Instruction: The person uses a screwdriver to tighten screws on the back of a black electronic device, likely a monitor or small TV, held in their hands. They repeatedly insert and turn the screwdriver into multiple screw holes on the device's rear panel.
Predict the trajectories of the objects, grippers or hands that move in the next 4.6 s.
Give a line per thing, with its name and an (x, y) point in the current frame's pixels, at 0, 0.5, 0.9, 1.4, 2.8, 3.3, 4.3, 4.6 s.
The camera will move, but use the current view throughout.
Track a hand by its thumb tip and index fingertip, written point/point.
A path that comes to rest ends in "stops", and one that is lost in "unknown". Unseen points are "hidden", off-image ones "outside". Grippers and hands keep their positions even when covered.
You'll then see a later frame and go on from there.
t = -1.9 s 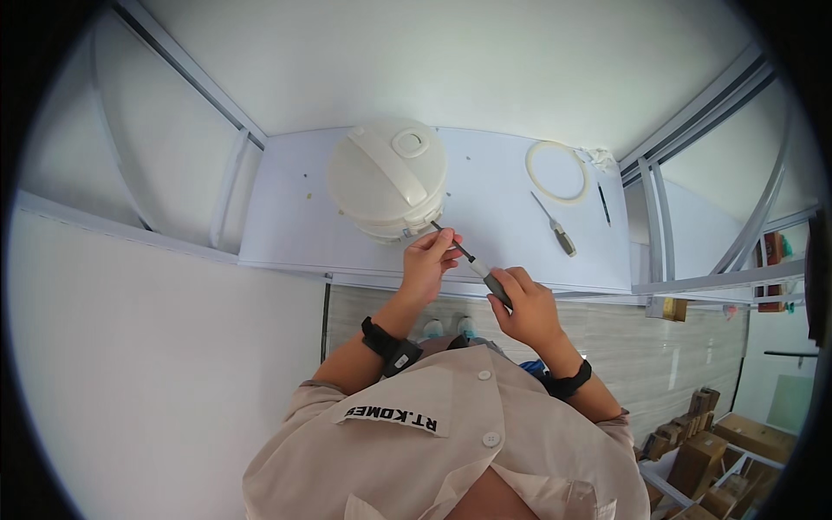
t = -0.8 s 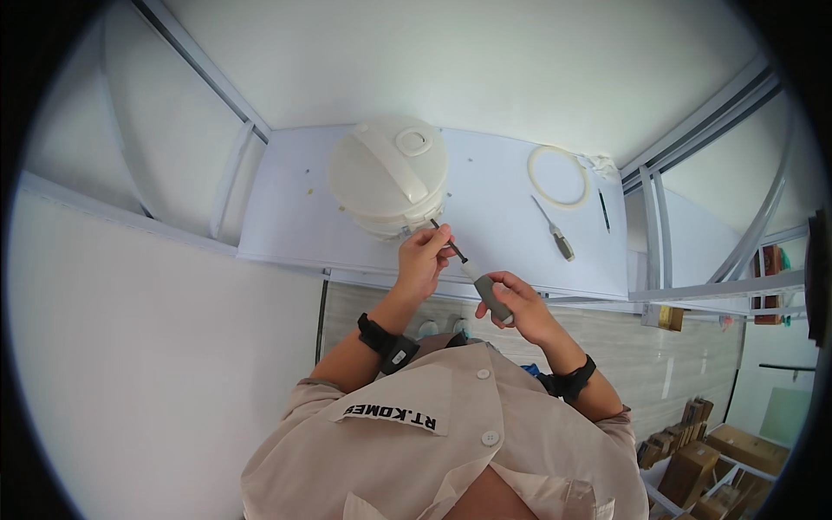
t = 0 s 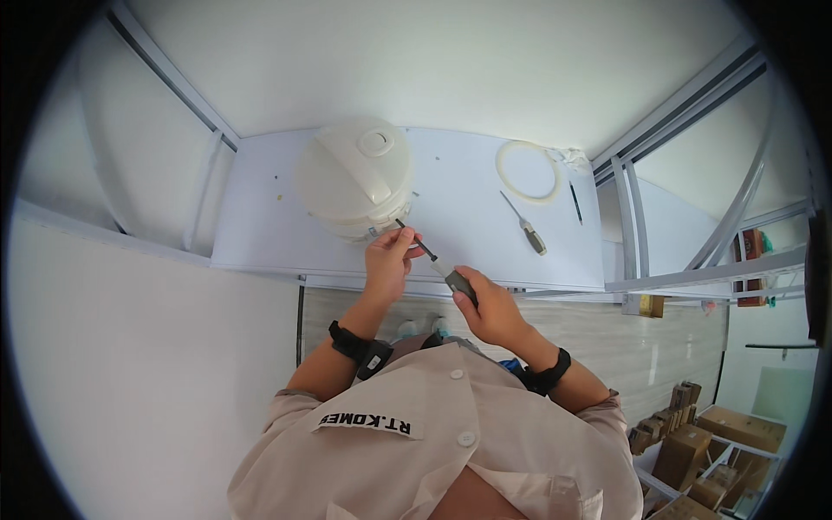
large gray-handled screwdriver with black shaft: (442, 266) (445, 265) (475, 271) (515, 227) (504, 190) (453, 260) (485, 427) (500, 432)
small gray-handled screwdriver with silver shaft: (525, 226) (525, 226) (525, 226) (524, 221) (547, 176) stops
left hand: (407, 228)/(413, 232) (400, 223)/(408, 227) (393, 224)/(403, 223) (375, 233)/(390, 230) (372, 246)/(370, 238) (412, 296)/(394, 287) (455, 451)/(441, 447) (472, 458)/(458, 455)
right hand: (459, 294)/(460, 267) (460, 294)/(462, 268) (484, 296)/(488, 275) (523, 242)/(528, 232) (513, 200)/(517, 191) (467, 270)/(461, 253) (513, 420)/(494, 419) (526, 423)/(509, 424)

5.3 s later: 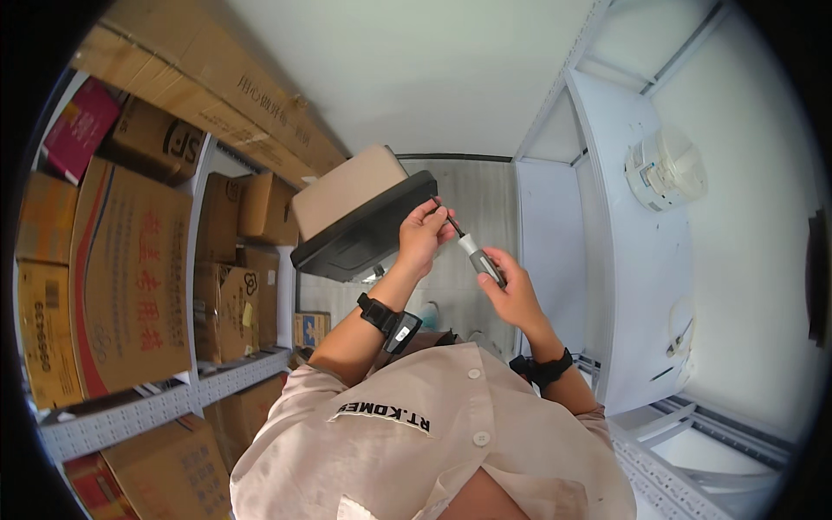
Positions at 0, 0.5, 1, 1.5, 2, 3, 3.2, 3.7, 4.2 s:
large gray-handled screwdriver with black shaft: (469, 244) (458, 233) (457, 230) stops
left hand: (442, 208)/(442, 202) (438, 197)/(439, 193) (436, 195)/(436, 191) (432, 193)/(433, 189) (433, 192)/(434, 187) (440, 192)/(441, 200) (440, 192)/(442, 199) (436, 195)/(444, 190) (437, 194)/(442, 190)
right hand: (482, 276)/(484, 253) (477, 258)/(472, 243) (474, 255)/(469, 241) (472, 252)/(467, 239) (473, 250)/(467, 239) (473, 247)/(460, 242) (464, 247)/(462, 239) (480, 241)/(472, 234) (469, 247)/(467, 237)

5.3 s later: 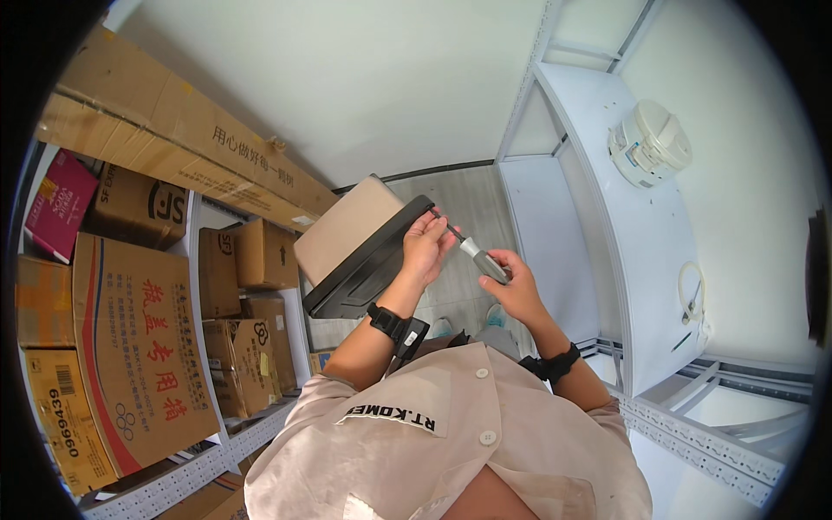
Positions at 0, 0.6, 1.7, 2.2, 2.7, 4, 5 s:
large gray-handled screwdriver with black shaft: (469, 247) (474, 251) (651, 331) (659, 338) (654, 328) (652, 329) (605, 379)
green pencil: (681, 342) (681, 342) (681, 342) (681, 342) (681, 342) (686, 340) (630, 407)
small screw: hidden hidden (610, 266) hidden hidden (643, 300) (643, 300)
left hand: (441, 219)/(442, 210) (425, 213)/(438, 212) (623, 268)/(622, 268) (640, 315)/(640, 313) (636, 299)/(636, 298) (656, 332)/(651, 335) (606, 389)/(602, 388)
right hand: (484, 278)/(489, 256) (491, 281)/(493, 260) (647, 359)/(656, 344) (649, 357)/(651, 349) (646, 348)/(649, 339) (659, 333)/(671, 341) (596, 405)/(601, 400)

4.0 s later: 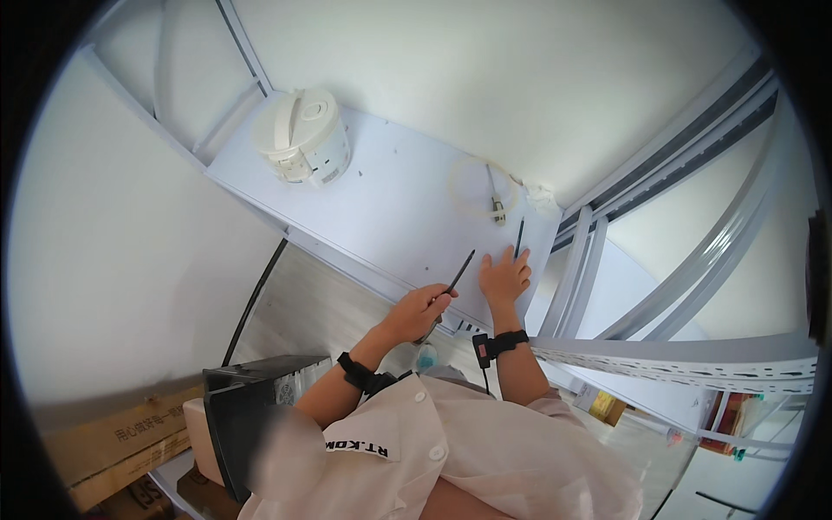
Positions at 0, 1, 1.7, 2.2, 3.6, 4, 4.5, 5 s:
large gray-handled screwdriver with black shaft: (445, 296) (426, 395) (566, 435) (642, 420) (681, 385) (623, 418) (484, 483) (358, 448)
green pencil: (519, 238) (453, 415) (592, 464) (669, 432) (712, 386) (710, 418) hidden hidden
left hand: (448, 298)/(453, 299) (433, 404)/(438, 398) (571, 445)/(565, 439) (647, 428)/(643, 425) (689, 385)/(683, 384) (629, 414)/(628, 410) (474, 488)/(473, 474) (349, 453)/(347, 439)
right hand: (490, 258)/(512, 247) (448, 414)/(449, 406) (566, 459)/(572, 451) (645, 431)/(647, 429) (689, 376)/(694, 372) (630, 430)/(627, 418) (508, 487)/(496, 482) (380, 453)/(371, 443)

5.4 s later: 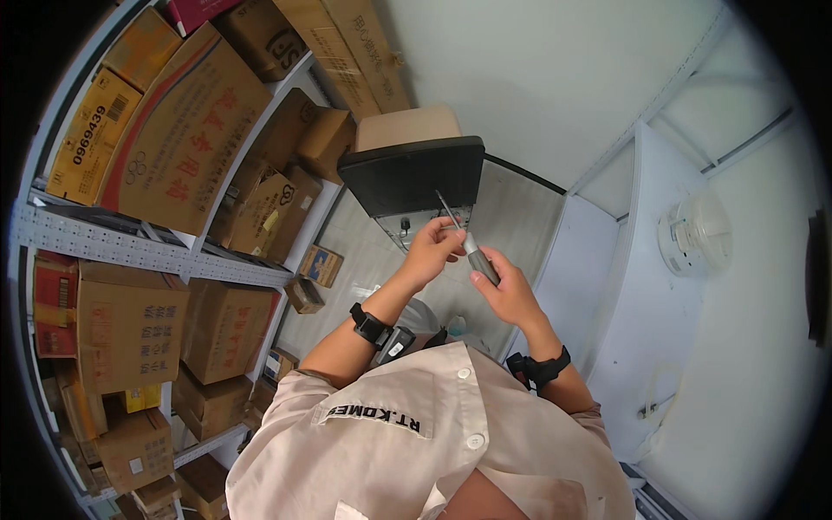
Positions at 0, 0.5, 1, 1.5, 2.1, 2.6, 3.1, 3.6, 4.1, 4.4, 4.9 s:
large gray-handled screwdriver with black shaft: (469, 244) (437, 211) (426, 213) (423, 208) stops
left hand: (460, 231)/(462, 221) (412, 173)/(421, 172) (417, 175)/(424, 174) (414, 171)/(421, 171) (416, 170)/(424, 169) stops
right hand: (477, 276)/(479, 255) (440, 232)/(448, 217) (421, 236)/(432, 221) (416, 228)/(427, 216) (422, 225)/(427, 214) (420, 228)/(436, 207) (439, 223)/(442, 215) (426, 226)/(436, 212) (424, 226)/(438, 212) (437, 223)/(433, 216) (423, 226)/(434, 213)

